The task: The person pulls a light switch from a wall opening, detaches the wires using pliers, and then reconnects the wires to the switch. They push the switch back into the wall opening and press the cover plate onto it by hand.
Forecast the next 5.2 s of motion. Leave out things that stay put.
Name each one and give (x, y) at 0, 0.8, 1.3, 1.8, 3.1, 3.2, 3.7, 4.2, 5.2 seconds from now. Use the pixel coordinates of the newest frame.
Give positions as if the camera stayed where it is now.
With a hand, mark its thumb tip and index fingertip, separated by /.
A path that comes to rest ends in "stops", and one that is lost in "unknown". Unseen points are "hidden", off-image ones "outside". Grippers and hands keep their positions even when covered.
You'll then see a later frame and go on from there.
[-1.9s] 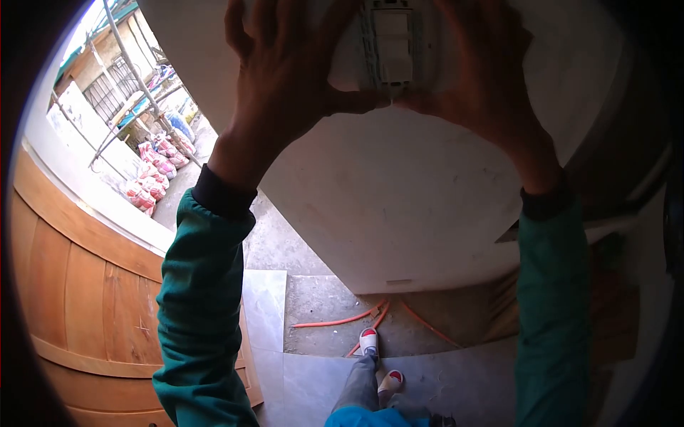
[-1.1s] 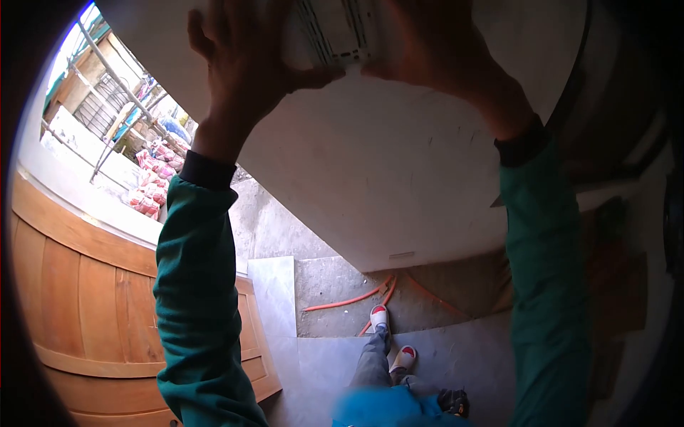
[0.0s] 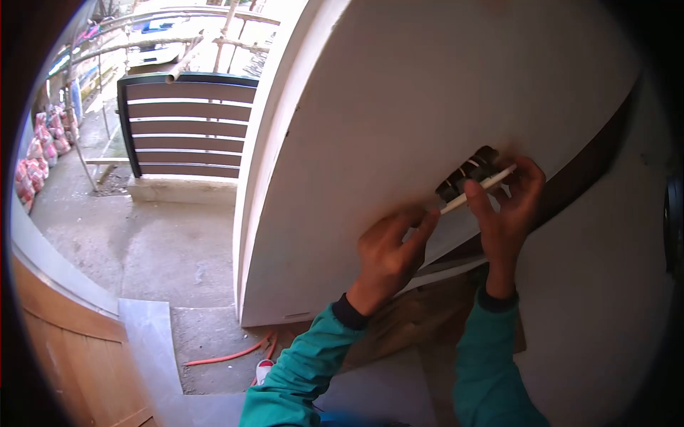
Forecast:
white light switch plate: (478, 189) (486, 203) (467, 176) (450, 170) (444, 150) (442, 149) (431, 159) (432, 162) (448, 156)
left hand: (421, 222)/(436, 212) (432, 229)/(439, 224) (414, 210)/(432, 191) (408, 191)/(489, 139) (403, 188)/(479, 107) (404, 186)/(481, 108) (402, 153)/(488, 112) (407, 172)/(501, 132) (397, 185)/(480, 121)
right hand: (467, 182)/(514, 157) (483, 196)/(526, 169) (440, 173)/(501, 150) (416, 197)/(480, 135) (414, 156)/(490, 126) (414, 156)/(487, 127) (431, 138)/(503, 131) (440, 133)/(510, 132) (422, 180)/(500, 133)

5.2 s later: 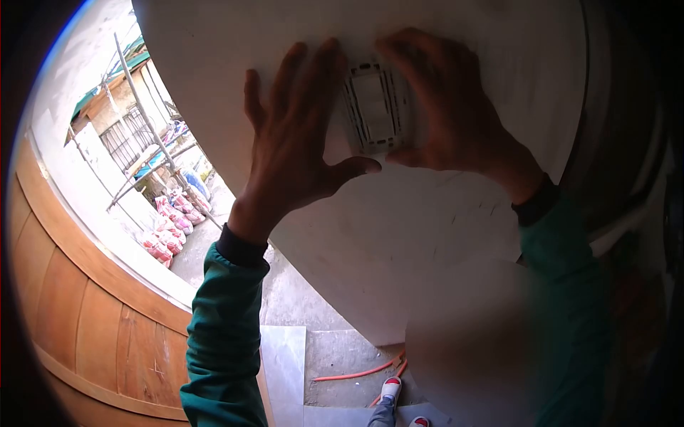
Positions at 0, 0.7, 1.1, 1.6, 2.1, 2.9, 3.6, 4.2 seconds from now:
white light switch plate: (373, 107) (371, 109) (371, 106) (355, 105) (362, 107) (389, 127) (381, 125) (377, 115)
small metal screw: hidden hidden hidden hidden hidden (524, 266) (400, 161) (390, 145)
left hand: (365, 161)/(346, 58) (369, 160)/(344, 62) (373, 146)/(353, 50) (360, 143)/(342, 47) (365, 153)/(340, 60) (360, 122)/(353, 45) (364, 127)/(359, 50) (362, 123)/(355, 47)
right hand: (395, 144)/(378, 45) (395, 152)/(382, 51) (454, 241)/(468, 226) (527, 260)/(527, 258) (527, 262)/(527, 260) (508, 277)/(532, 252) (405, 162)/(417, 171) (396, 153)/(403, 151)

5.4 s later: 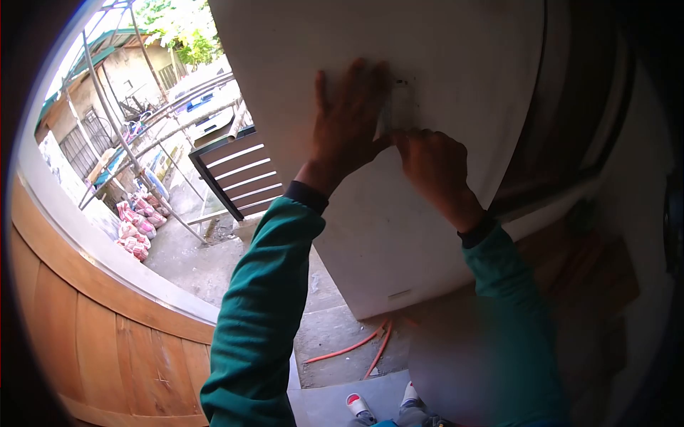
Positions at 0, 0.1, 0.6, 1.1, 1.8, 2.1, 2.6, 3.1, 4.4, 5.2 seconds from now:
white light switch plate: (399, 106) (401, 106) (406, 109) (408, 107) (413, 108) (408, 110) (408, 109) (407, 109) (390, 101) (333, 110)
left hand: (392, 138)/(388, 75) (395, 140)/(389, 77) (407, 134)/(397, 81) (404, 135)/(398, 83) (412, 124)/(401, 77) (403, 136)/(398, 81) (405, 136)/(397, 78) (406, 133)/(397, 77) (387, 128)/(384, 65) (341, 139)/(325, 84)
right hand: (402, 142)/(412, 142) (402, 140)/(410, 139) (409, 140)/(415, 143) (409, 138)/(421, 139) (416, 138)/(426, 141) (411, 141)/(422, 141) (409, 139)/(418, 143) (408, 139)/(418, 144) (394, 174)/(403, 181) (472, 232)/(468, 223)

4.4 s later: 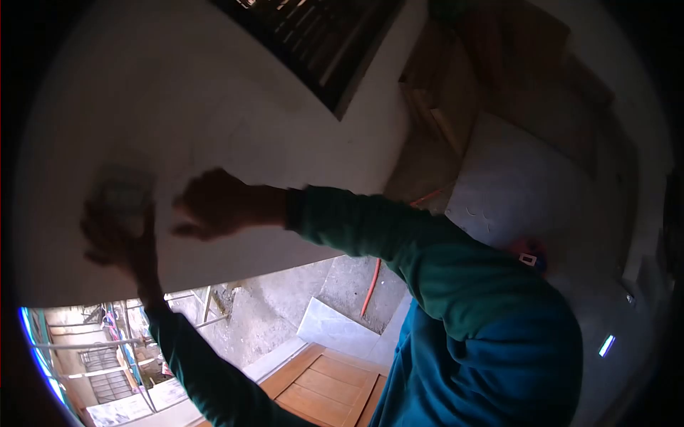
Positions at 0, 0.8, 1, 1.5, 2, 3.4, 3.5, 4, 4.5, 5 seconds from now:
white light switch plate: (125, 196) (126, 233) (126, 213) (128, 197) (130, 196) (124, 204) (123, 207) (125, 209) stops
left hand: (151, 201)/(92, 201) (151, 234)/(105, 233) (158, 221)/(93, 222) (159, 209)/(99, 202) (157, 204)/(96, 200) (157, 205)/(94, 203) (157, 205)/(94, 204) (156, 205)/(96, 202) (157, 208)/(98, 202) (158, 203)/(99, 198)
right hand: (181, 231)/(198, 214) (350, 113)/(340, 110) (357, 106)/(351, 102) (312, 65)/(299, 55) (110, 194)/(106, 194) (107, 200)/(101, 195) (108, 202)/(102, 197) (109, 202)/(103, 201) (109, 205)/(110, 194) (114, 202)/(105, 199)

